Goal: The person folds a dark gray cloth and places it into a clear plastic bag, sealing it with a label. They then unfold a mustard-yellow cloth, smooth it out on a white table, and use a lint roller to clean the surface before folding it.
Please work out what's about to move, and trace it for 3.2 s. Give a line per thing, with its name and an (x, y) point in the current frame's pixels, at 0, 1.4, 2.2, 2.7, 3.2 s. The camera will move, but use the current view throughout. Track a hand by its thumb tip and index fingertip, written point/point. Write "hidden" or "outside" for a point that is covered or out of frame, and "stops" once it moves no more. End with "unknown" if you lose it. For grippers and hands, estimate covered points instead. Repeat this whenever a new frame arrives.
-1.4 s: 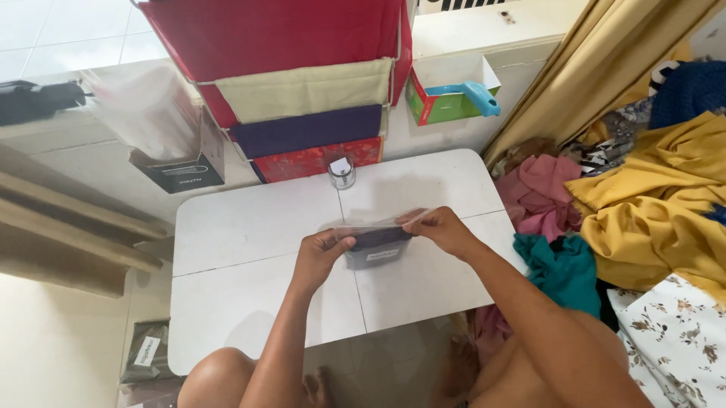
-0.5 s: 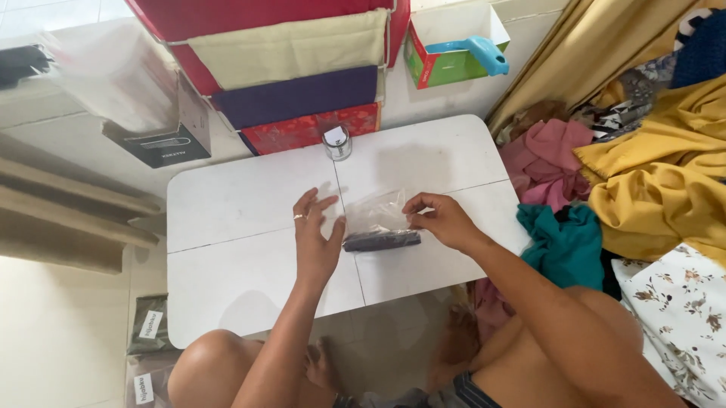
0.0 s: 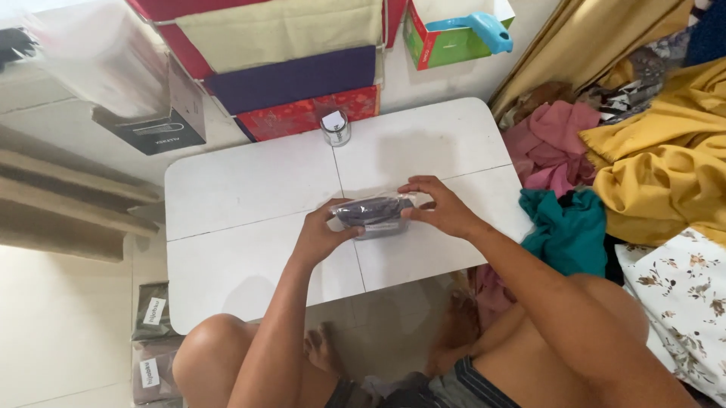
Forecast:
dark gray cloth in clear labeled plastic bag: (373, 215) (359, 208) (370, 203) (396, 207) outside
left hand: (363, 234)/(355, 202) (365, 219)/(354, 187) (354, 200)/(335, 184) (393, 216)/(369, 193) outside
right hand: (402, 213)/(401, 191) (364, 206)/(370, 178) (380, 193)/(397, 168) (426, 174)/(437, 157) (325, 209)/(311, 192)

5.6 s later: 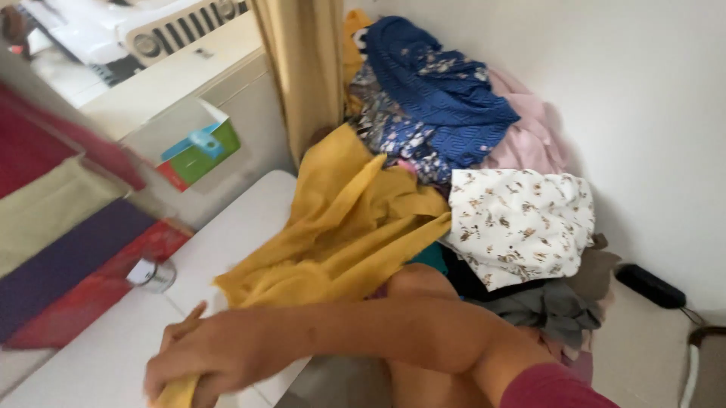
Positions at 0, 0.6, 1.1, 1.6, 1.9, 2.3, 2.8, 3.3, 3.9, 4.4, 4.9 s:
mustard-yellow cloth: (323, 244) (285, 291) (245, 298) (263, 286) (265, 291) (254, 280) (258, 293) (254, 286) (266, 292) (294, 261) (291, 277)
left hand: (232, 342)/(201, 309) outside outside outside outside outside outside/(83, 407) outside outside/(56, 406) (139, 368)/(144, 379) (185, 403)/(182, 383)
right hand: (199, 387)/(169, 387) (265, 243)/(236, 236) (241, 254)/(231, 243) (255, 197)/(241, 183) (240, 216)/(220, 175) (244, 187)/(236, 171) (241, 202)/(224, 143) (249, 199)/(256, 198) (251, 195)/(247, 190) (177, 369)/(200, 351) (158, 334)/(191, 312)

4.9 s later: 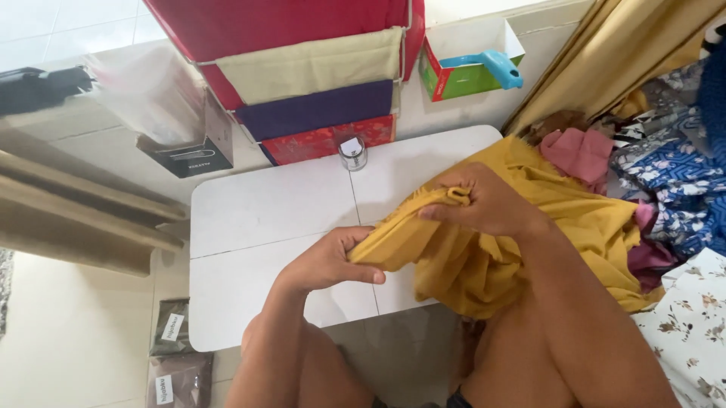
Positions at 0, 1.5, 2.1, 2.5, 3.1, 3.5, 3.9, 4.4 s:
mustard-yellow cloth: (499, 244) (467, 214) (498, 222) (513, 191) (466, 227) (469, 249) (448, 245) (479, 247)
left hand: (382, 277)/(382, 260) (275, 301)/(257, 308) (294, 296)/(286, 286) (257, 221)/(256, 232) (296, 178)/(303, 187) (378, 205)/(379, 209) (375, 205)/(378, 205) (371, 206)/(379, 204)
right hand: (419, 217)/(453, 219) (573, 117)/(583, 114) (621, 114)/(632, 110) (677, 101)/(693, 104) (500, 174)/(508, 118) (436, 194)/(446, 159) (414, 178)/(425, 191) (385, 198)/(387, 203)

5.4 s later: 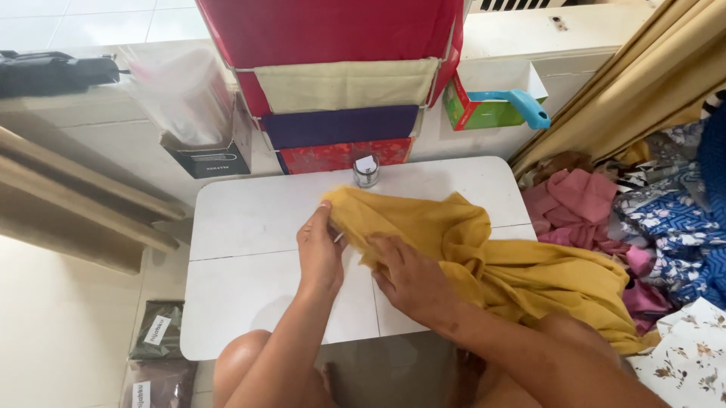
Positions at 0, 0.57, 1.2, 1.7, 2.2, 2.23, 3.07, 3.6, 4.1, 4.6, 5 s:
mustard-yellow cloth: (482, 266) (481, 289) (481, 288) (435, 286) (384, 264) (386, 258) (410, 286) (430, 278) (468, 307) (470, 312) (461, 294)
left hand: (327, 205)/(343, 207) (346, 219)/(363, 245) (322, 206)/(334, 228) (221, 199)/(249, 217) (77, 230)/(109, 223) (82, 228)/(114, 222) (163, 200)/(186, 207) (281, 198)/(290, 211) (419, 243)/(417, 243) (446, 269)/(413, 212) (430, 255)/(425, 231)
right hand: (374, 276)/(369, 239) (403, 251)/(395, 200) (399, 268)/(409, 253) (407, 262)/(429, 262) (476, 226)/(492, 210) (482, 221)/(501, 203) (599, 276)/(613, 273) (544, 191)/(571, 178) (421, 239)/(418, 232) (439, 223)/(433, 215) (462, 204)/(458, 198)

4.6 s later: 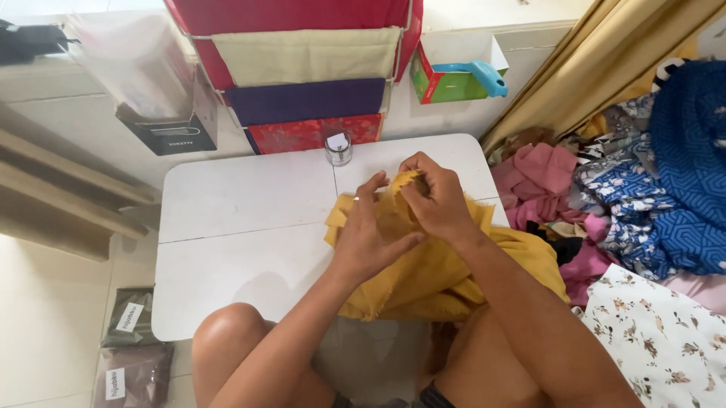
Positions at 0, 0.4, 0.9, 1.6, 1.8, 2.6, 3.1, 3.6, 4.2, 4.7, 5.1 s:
mustard-yellow cloth: (437, 272) (429, 257) (432, 251) (469, 233) (476, 226) (461, 198) (431, 232) (450, 242) (398, 207) (373, 263) (334, 244)
left hand: (414, 232)/(382, 179) (400, 222)/(395, 199) (395, 218)/(395, 213) (414, 227)/(391, 189) (387, 220)/(391, 204) (326, 204)/(325, 135) (303, 235)/(320, 224) (364, 308)/(354, 291) (97, 216)/(94, 204) (188, 258)/(165, 220) (456, 260)/(439, 178)
right hand: (408, 189)/(401, 181) (429, 170)/(425, 164) (504, 139)/(507, 139) (602, 133)/(601, 133) (658, 128)/(667, 123) outside (633, 111)/(637, 108) outside/(719, 124) outside/(712, 143) (564, 158)/(562, 151) (519, 210)/(507, 196)

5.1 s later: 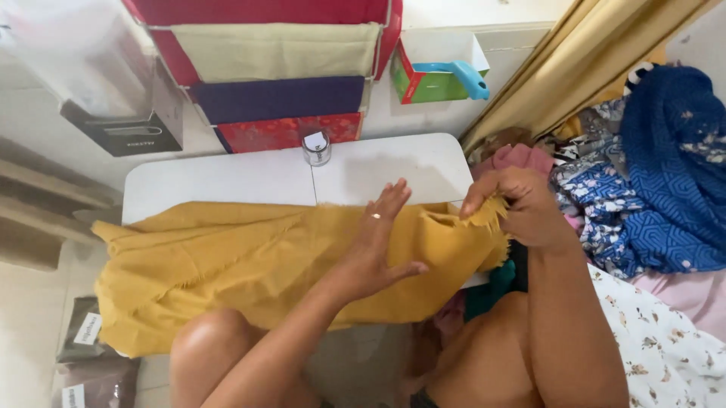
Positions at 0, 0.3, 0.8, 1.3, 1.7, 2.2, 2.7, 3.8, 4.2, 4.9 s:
mustard-yellow cloth: (301, 261) (285, 274) (281, 268) (290, 275) (280, 271) (268, 274) (279, 271) (328, 262) (337, 260) (338, 259)
left hand: (426, 270)/(405, 189) (412, 256)/(414, 242) (440, 288)/(440, 277) (411, 259)/(424, 243) (369, 230)/(363, 205) (346, 226)/(344, 223) (375, 248)/(358, 244) (349, 236)/(332, 224) (350, 232)/(340, 222) (348, 229)/(343, 226)
right hand: (483, 217)/(471, 203) (473, 222)/(469, 216) (514, 207)/(513, 221) (528, 219)/(530, 216) (485, 165)/(487, 156) (457, 173)/(464, 144) (513, 135)/(518, 130) (611, 127)/(624, 123) (628, 127)/(638, 122) (629, 127)/(636, 122)

